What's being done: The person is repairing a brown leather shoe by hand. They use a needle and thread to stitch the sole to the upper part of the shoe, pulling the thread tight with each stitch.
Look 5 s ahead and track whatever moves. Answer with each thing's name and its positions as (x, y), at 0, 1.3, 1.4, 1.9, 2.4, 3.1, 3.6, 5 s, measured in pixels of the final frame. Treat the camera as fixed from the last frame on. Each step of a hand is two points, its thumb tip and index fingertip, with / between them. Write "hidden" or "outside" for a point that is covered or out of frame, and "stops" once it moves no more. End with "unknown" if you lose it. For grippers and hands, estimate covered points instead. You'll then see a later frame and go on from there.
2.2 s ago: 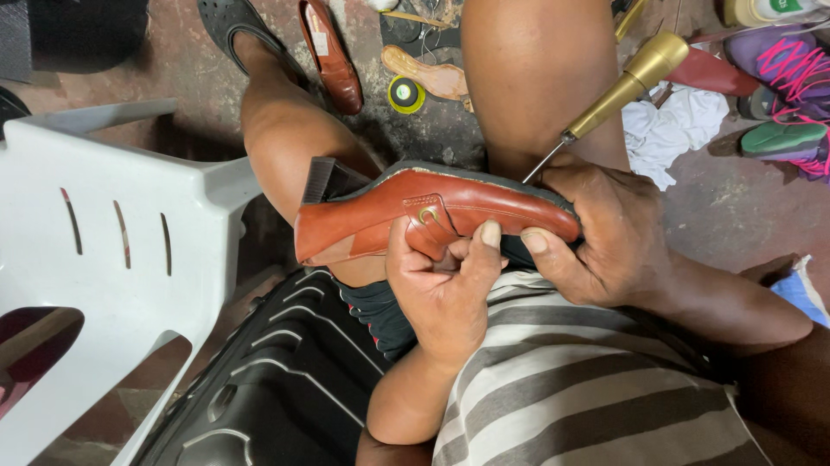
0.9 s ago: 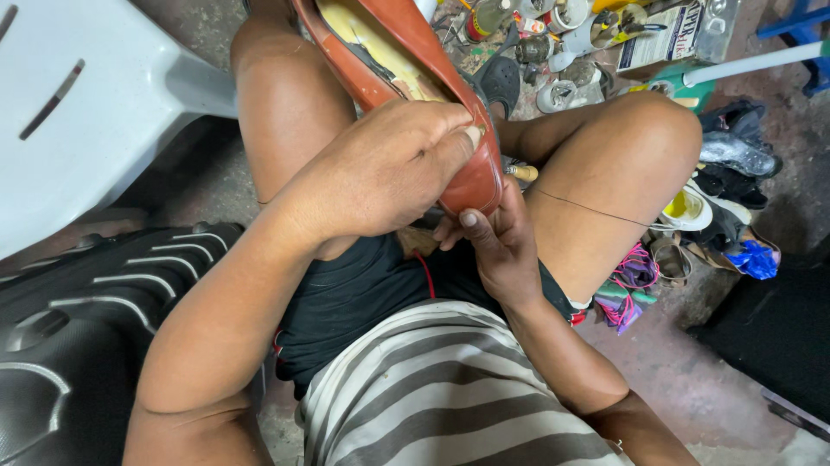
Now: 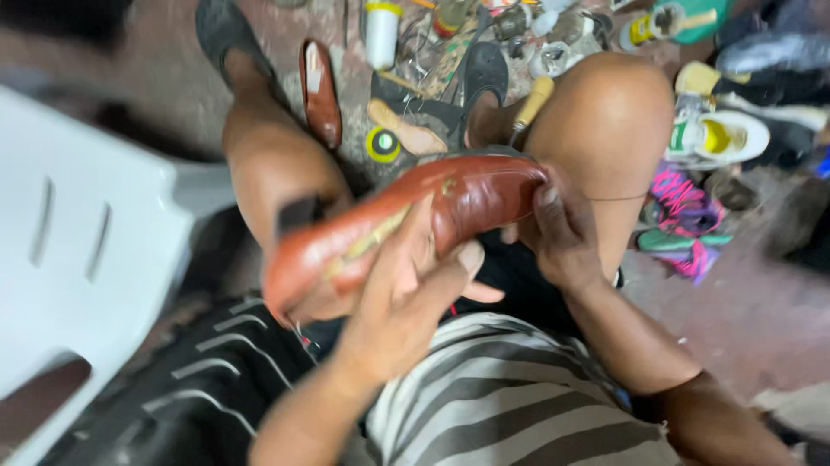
brown leather heeled loafer: (409, 223) (488, 206) (489, 205) (490, 197) (454, 219) (436, 221) (437, 221) (423, 225)
brass-handled stitching awl: (529, 110) (625, 88) (633, 99) (659, 145) (588, 271) (531, 291) stops
black stitching thread: (616, 198) (668, 222) (669, 223) (651, 218) (482, 164) stops
left hand: (475, 253)/(476, 175) (509, 243)/(500, 202) (506, 234)/(500, 203) (525, 225)/(524, 208) (499, 284)/(491, 245) (482, 288)/(481, 255) (483, 287)/(484, 256) (418, 260)/(422, 241)
right hand: (545, 186)/(509, 193) (601, 207)/(584, 171) (594, 217)/(588, 178) (566, 252)/(583, 203) (581, 298)/(595, 239) (541, 303)/(529, 285) stops

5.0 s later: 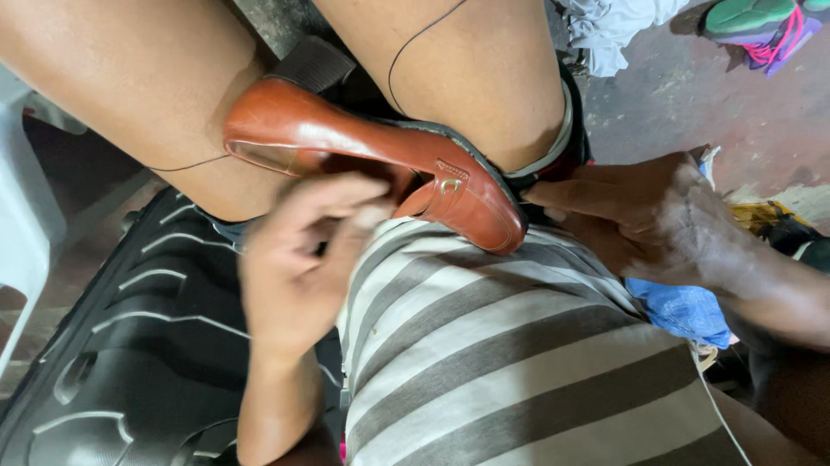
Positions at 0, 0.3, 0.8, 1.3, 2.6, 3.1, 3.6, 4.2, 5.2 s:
brown leather heeled loafer: (379, 149) (380, 152) (406, 150) (392, 153) (395, 153) (390, 148) (395, 146) (398, 143) (407, 140)
brass-handled stitching awl: (545, 202) (543, 201) (566, 208) (551, 196) hidden hidden hidden hidden hidden
black stitching thread: (407, 44) (253, 193) (432, 55) (296, 259) (438, 55) (431, 48) (437, 46) (424, 33) (418, 27)
left hand: (369, 217)/(365, 190) (173, 237)/(170, 234) (388, 225)/(358, 195) (267, 266)/(291, 268) (425, 205)/(456, 188) (425, 203)/(455, 175) (438, 203)/(466, 180) (449, 188)/(468, 161) (454, 177)/(485, 147)
right hand: (566, 210)/(539, 187) (562, 211)/(541, 189) (581, 217)/(559, 187) (589, 208)/(557, 186) (577, 231)/(538, 191) (554, 220)/(532, 189) (545, 218)/(530, 190) (563, 210)/(545, 186) (528, 216)/(589, 179)

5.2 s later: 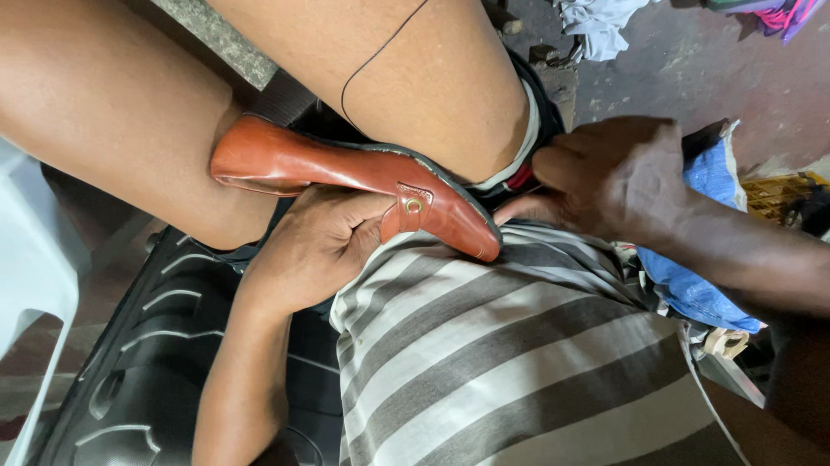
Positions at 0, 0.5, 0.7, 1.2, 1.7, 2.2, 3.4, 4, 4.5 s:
brown leather heeled loafer: (363, 172) (358, 176) (353, 177) (344, 177) (347, 173) (348, 171) (358, 185) (361, 182) (370, 185)
brass-handled stitching awl: hidden (599, 153) (596, 162) (590, 175) (520, 209) (504, 252) (629, 208) hidden hidden
black stitching thread: (370, 60) (372, 61) (353, 59) (359, 46) (368, 44) (375, 41) (536, 248) (590, 133) (546, 253)
left hand: (413, 203)/(441, 171) (384, 205)/(395, 181) (340, 226)/(341, 199) (522, 223)/(527, 174) (511, 198)/(507, 181) (485, 238)/(516, 211) (513, 273)/(554, 175) (536, 284)/(544, 131) (542, 270)/(545, 105)
right hand: (505, 226)/(564, 185) (554, 191)/(626, 159) (561, 209)/(628, 164) (550, 218)/(607, 170) (528, 255)/(556, 199) (528, 255)/(508, 240) (576, 244)/(573, 238) (641, 105)/(643, 90) (572, 235)/(561, 201)

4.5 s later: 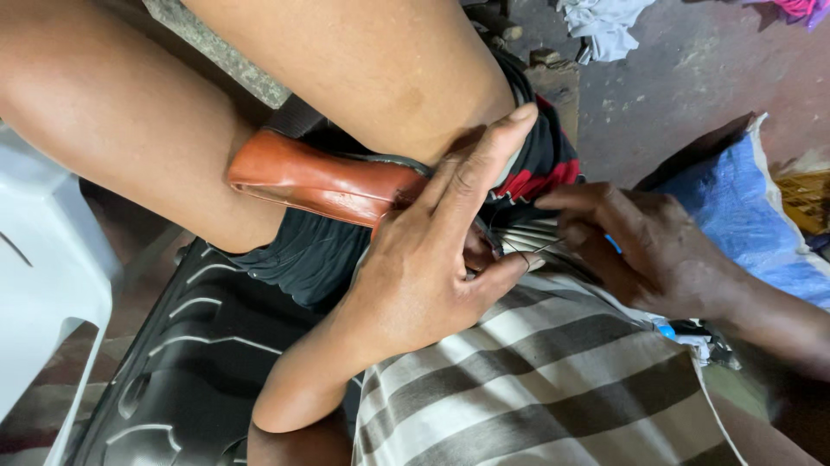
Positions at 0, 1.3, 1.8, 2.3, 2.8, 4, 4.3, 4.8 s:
brown leather heeled loafer: (353, 188) (371, 185) (371, 184) (374, 179) (374, 181) (361, 180) (357, 185) (353, 177)
brass-handled stitching awl: hidden (530, 217) (525, 211) (531, 214) (531, 222) (563, 189) hidden hidden
black stitching thread: (534, 249) hidden (242, 236) (243, 231) (243, 233) (615, 120) (534, 171) (520, 168)
left hand: (528, 265)/(513, 103) (364, 240)/(314, 250) (117, 233)/(88, 230) (363, 212)/(349, 205) (383, 218)/(362, 215) (367, 224)/(359, 204) (375, 221)/(343, 227) (380, 238)/(375, 189)
right hand: (566, 230)/(553, 196) (484, 255)/(481, 192) (488, 259)/(484, 190) (492, 258)/(486, 186) (498, 271)/(483, 180) (585, 158)/(579, 191) (505, 186)/(514, 213) (489, 176)/(505, 198)

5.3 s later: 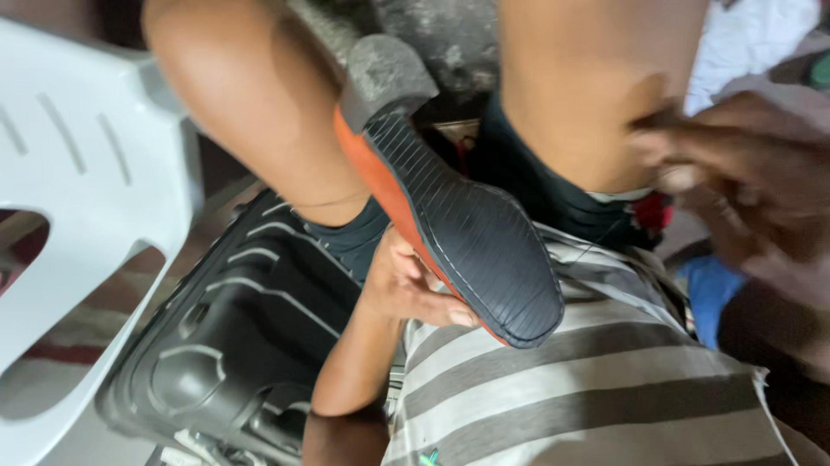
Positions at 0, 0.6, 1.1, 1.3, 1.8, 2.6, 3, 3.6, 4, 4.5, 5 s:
brown leather heeled loafer: (447, 207) (431, 205) (434, 190) (429, 189) (423, 171) (422, 151) (416, 164) (465, 166) (457, 167) (435, 168) (428, 171)
brass-handled stitching awl: hidden (507, 291) (522, 280) (530, 267) (549, 233) hidden hidden hidden (597, 223) (574, 218) (547, 218)
black stitching thread: (603, 236) (571, 165) (571, 165) (571, 165) (571, 165) (571, 165) (571, 165) (461, 182) (391, 194) (307, 207) (295, 209)
left hand: (465, 317)/(475, 272) (468, 298)/(473, 249) (491, 286)/(484, 252) (499, 279)/(499, 248) (514, 263)/(486, 229) (522, 239)/(496, 200) (485, 233)/(469, 212) (411, 248)/(386, 221) (377, 251)/(371, 252) (447, 205)/(463, 182) (459, 204)/(474, 195)
right hand: (671, 196)/(628, 185) (572, 298)/(534, 282) (586, 293)/(531, 274) (595, 295)/(543, 257) (593, 281)/(544, 233) (549, 240)/(551, 222) (581, 252)/(554, 231) (618, 231)/(612, 211) (624, 231)/(598, 214) (616, 227)/(591, 207) (601, 251)/(564, 209)

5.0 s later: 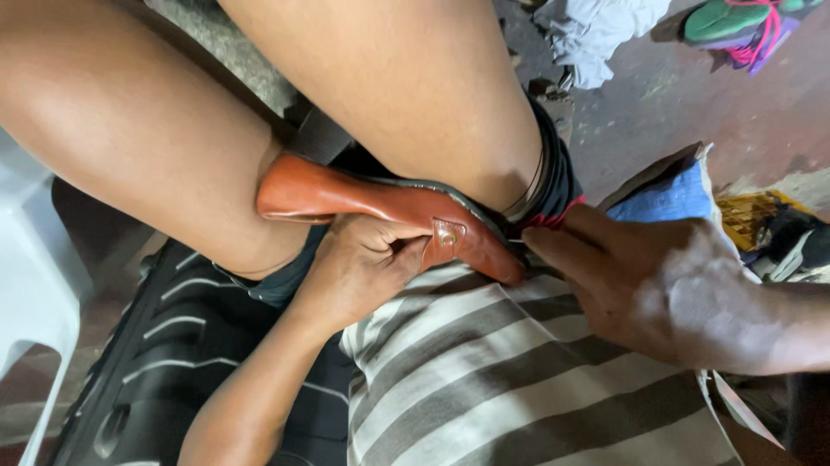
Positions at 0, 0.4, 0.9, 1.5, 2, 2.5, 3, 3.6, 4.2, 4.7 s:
brown leather heeled loafer: (392, 207) (387, 196) (397, 188) (393, 200) (392, 209) (412, 221) (401, 220) (393, 221) (404, 222) (415, 224)
brass-handled stitching awl: (523, 241) hidden hidden hidden hidden hidden (530, 251) (621, 225) (621, 159) hidden
black stitching thread: (246, 274) (257, 267) (265, 261) (528, 179) (519, 177) (510, 183) (527, 233) (562, 257) (544, 297) (558, 291)
left hand: (429, 236)/(443, 224) (435, 232)/(451, 222) (439, 233)/(455, 223) (426, 242)/(438, 218) (408, 239)/(412, 219) (469, 294)/(447, 274) (522, 234)/(523, 222) (496, 267)/(525, 223) (569, 311)/(552, 164) (597, 300)/(579, 164)
right hand: (580, 269)/(539, 231) (567, 265)/(527, 227) (559, 263)/(535, 219) (538, 247)/(563, 221) (534, 235)/(608, 206) (571, 241)/(631, 202) (540, 288)/(522, 220) (583, 260)/(585, 266) (575, 165)/(586, 173) (611, 224)/(604, 202)

